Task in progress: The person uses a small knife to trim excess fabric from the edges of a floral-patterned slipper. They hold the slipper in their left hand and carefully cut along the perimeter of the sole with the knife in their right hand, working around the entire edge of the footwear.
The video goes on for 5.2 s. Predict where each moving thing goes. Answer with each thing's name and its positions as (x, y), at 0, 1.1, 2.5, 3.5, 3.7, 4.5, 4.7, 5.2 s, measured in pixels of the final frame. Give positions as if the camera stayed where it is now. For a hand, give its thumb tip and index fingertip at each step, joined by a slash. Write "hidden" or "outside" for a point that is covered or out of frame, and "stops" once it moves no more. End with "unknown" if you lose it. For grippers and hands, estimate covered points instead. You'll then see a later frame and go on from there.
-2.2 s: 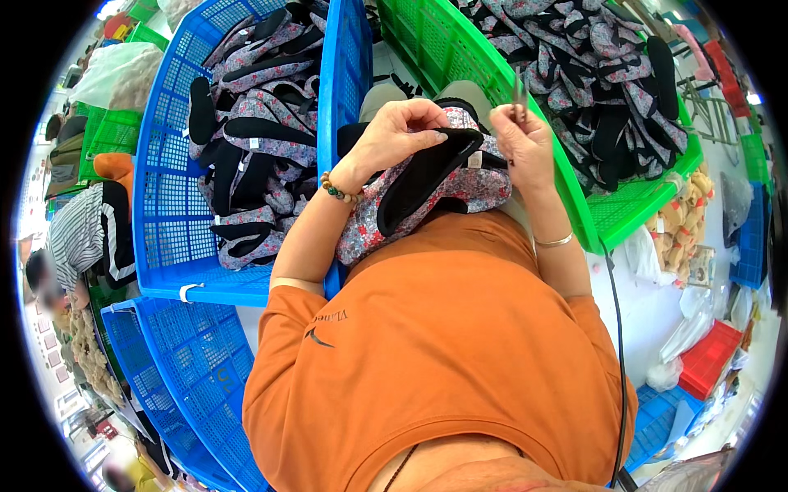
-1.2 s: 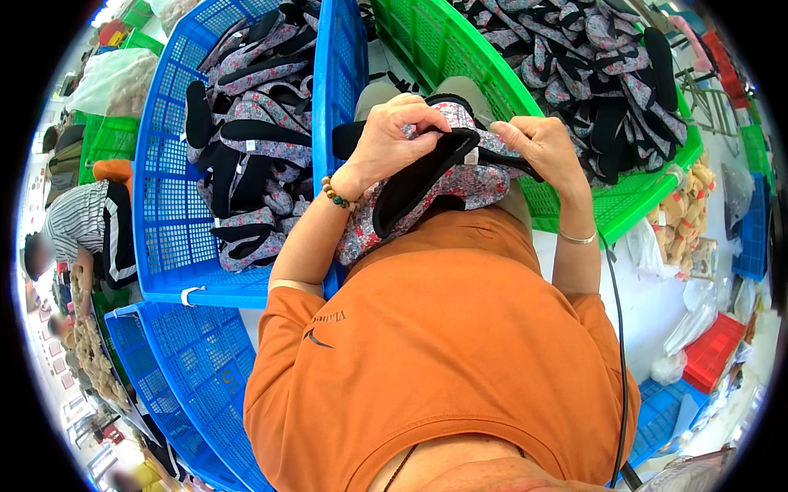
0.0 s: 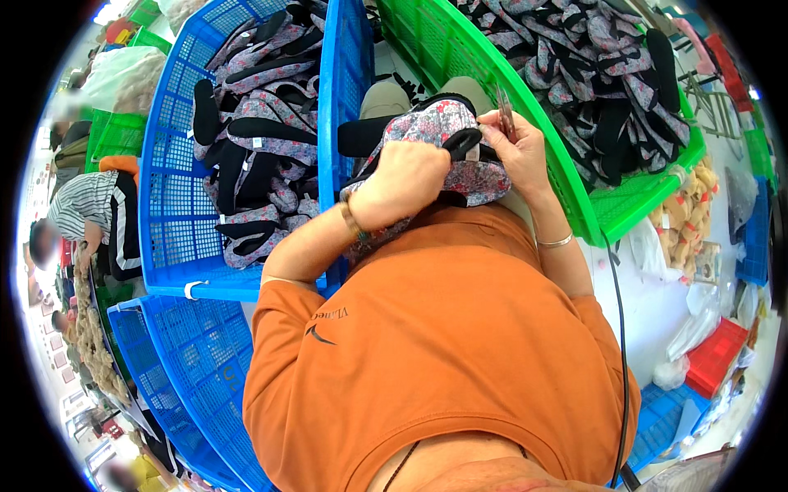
small metal thread snips: (506, 118) (508, 106) (501, 123) (508, 117) (512, 114) (535, 104) (509, 119) (489, 112)
floral slipper with black sole: (412, 187) (390, 93) hidden (403, 100) (401, 96) (413, 117) (415, 130) (419, 133)
left hand: (443, 168)/(428, 170) (437, 124)/(439, 101) unknown
right hand: (483, 127)/(482, 119) (471, 122)/(479, 104) (487, 134)/(511, 128) (488, 117)/(490, 102) (492, 108)/(498, 113) (500, 113)/(505, 95) (475, 130)/(487, 107) (480, 122)/(496, 114)

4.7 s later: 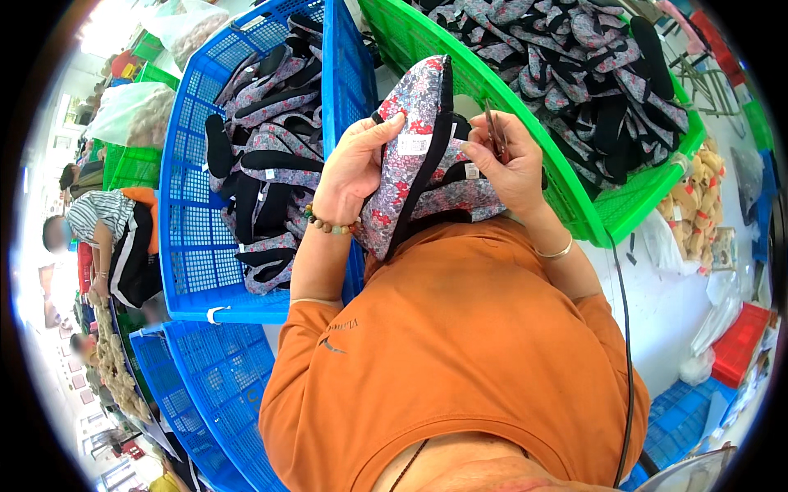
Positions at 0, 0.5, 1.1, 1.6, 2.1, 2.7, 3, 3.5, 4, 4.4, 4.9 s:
small metal thread snips: (495, 133) (476, 128) (472, 136) (469, 141) (449, 159) (471, 131) (475, 122) (456, 114) (443, 129) (440, 126) (462, 110)
floral slipper with black sole: (409, 154) (414, 156) (394, 144) (420, 144) (446, 172) (458, 170) (462, 173) (456, 178) stops
left hand: (398, 115)/(415, 116) (401, 117)/(420, 116) (372, 99)/(393, 88) (431, 138)/(443, 116) (436, 244)/(440, 238) (412, 121)/(408, 103) (410, 117)/(414, 115) (403, 118)/(417, 115) (400, 119)/(412, 119) stops
right hand: (464, 147)/(473, 124) (468, 139)/(484, 129) (464, 144)/(469, 144) (445, 154)/(454, 142) (456, 165)/(437, 146) (477, 145)/(486, 141) (458, 129)/(465, 119) (448, 127)/(450, 138) (445, 137)/(463, 125) (441, 136)/(459, 127) (451, 118)/(473, 117)

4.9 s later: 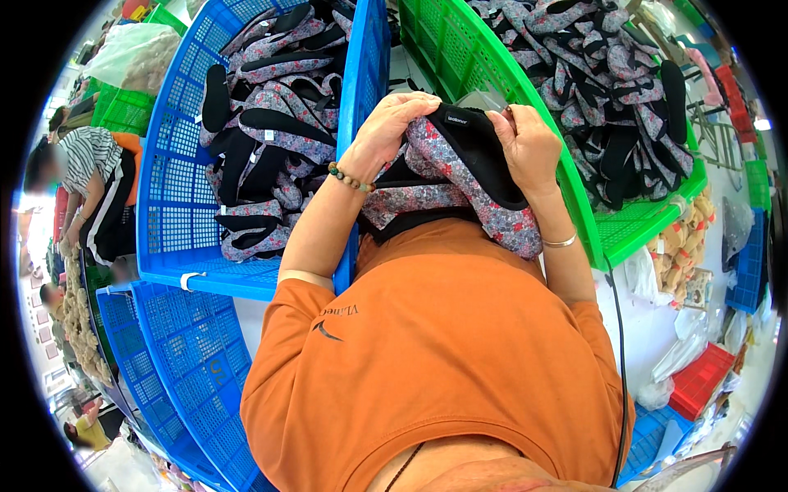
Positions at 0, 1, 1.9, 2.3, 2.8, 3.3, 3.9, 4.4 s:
small metal thread snips: (500, 111) (566, 90) (523, 154) (558, 134) (573, 123) (592, 108) (580, 116) (545, 122)
floral slipper with black sole: (475, 175) (411, 82) (289, 59) stops
floral slipper with black sole: (471, 155) (471, 155) (481, 154) (499, 150) (531, 126) (530, 149) (478, 149) (487, 158)
left hand: (432, 104)/(443, 108) (303, 58)/(313, 56) (453, 149)/(450, 136) (433, 120)/(432, 94) (474, 184)/(492, 180) (489, 167)/(482, 89) (465, 144)/(471, 108) (479, 193)/(492, 147)
right hand: (488, 116)/(508, 120) (543, 105)/(531, 100) (516, 167)/(520, 155) (565, 130)/(540, 141) (585, 97)/(580, 107) (547, 121)/(544, 103) (533, 128)/(523, 116) (514, 130)/(514, 129)

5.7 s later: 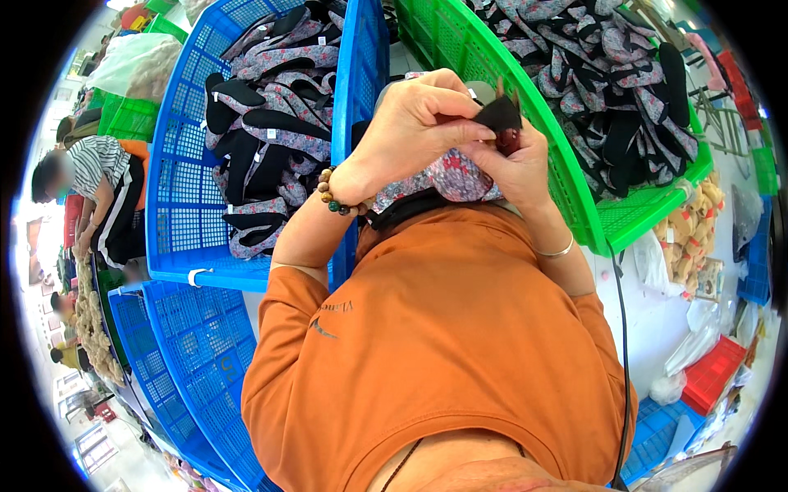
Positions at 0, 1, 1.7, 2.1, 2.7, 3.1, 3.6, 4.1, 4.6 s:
small metal thread snips: (507, 117) (529, 174) (507, 167) (499, 215) (497, 226) (497, 219) (515, 174) (512, 168) (522, 112)
floral slipper with black sole: (456, 154) (465, 163) (459, 177) (439, 226) (439, 235) (438, 231) (426, 208) (435, 200) (448, 115)
left hand: (483, 132)/(485, 118) (458, 134)/(473, 126) (474, 148)/(478, 146) (476, 184)/(487, 184) (475, 204)/(489, 199) (468, 186)/(490, 178) (394, 123)/(392, 112) (449, 229)/(447, 208) (437, 135)/(443, 120)
right hand: (461, 144)/(472, 118) (524, 177)/(527, 168) (502, 188)/(529, 167) (493, 236)/(519, 215) (488, 245)/(516, 226) (491, 234)/(523, 221) (518, 190)/(531, 188) (480, 179)/(492, 177) (492, 131)/(500, 114)

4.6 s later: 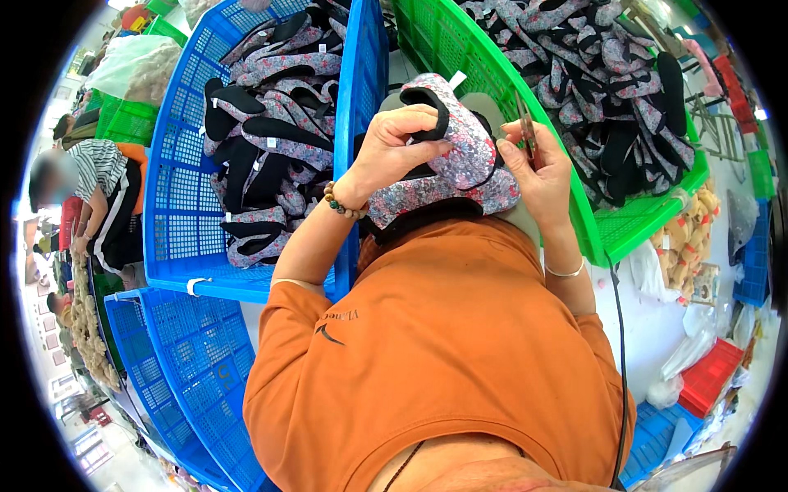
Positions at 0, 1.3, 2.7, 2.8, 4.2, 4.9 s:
small metal thread snips: (527, 129) (500, 143) (526, 138) (526, 141) (529, 152) (487, 164)
floral slipper with black sole: (453, 129) (443, 135) (447, 140) (447, 140) (443, 164) (428, 173)
left hand: (443, 150)/(450, 136) (460, 174)/(462, 155) (456, 172)/(464, 162) (457, 174)/(465, 165) (470, 161)/(474, 156) (467, 203)/(475, 194)
right hand: (497, 147)/(505, 130) (479, 145)/(487, 138) (512, 142)/(511, 137) (511, 143)/(512, 140) (519, 157)/(537, 162) (493, 177)/(497, 170)

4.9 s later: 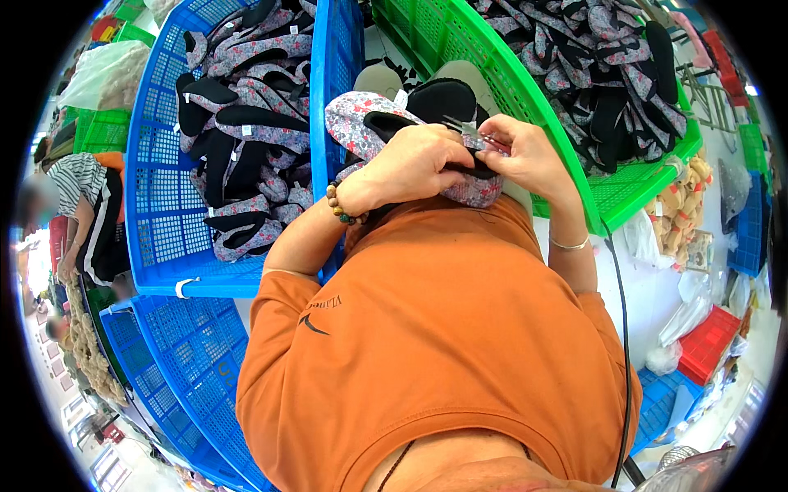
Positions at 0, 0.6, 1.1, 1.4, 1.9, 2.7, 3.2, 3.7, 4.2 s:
small metal thread snips: (475, 133) (541, 112) (529, 109) (504, 117) (502, 118) (507, 106) (508, 105) (488, 95) (489, 90)
floral slipper with black sole: (412, 145) (457, 86) (463, 103) (453, 116) (442, 106) (446, 104) (475, 149) (471, 145) (478, 153)
left hand: (457, 175)/(465, 164) (439, 123)/(450, 116) (436, 125)/(449, 119) (456, 141)/(451, 138) (450, 149)/(447, 143) (440, 153)/(434, 144) (450, 122)/(456, 112) (433, 121)/(423, 97) (436, 113)/(446, 113)
right hand: (483, 146)/(486, 138) (508, 125)/(519, 120) (500, 139)/(505, 129) (477, 149)/(483, 143) (475, 144)/(479, 140) (481, 132)/(481, 121) (478, 124)/(482, 93) (475, 104)/(477, 100) (475, 110)/(474, 112)

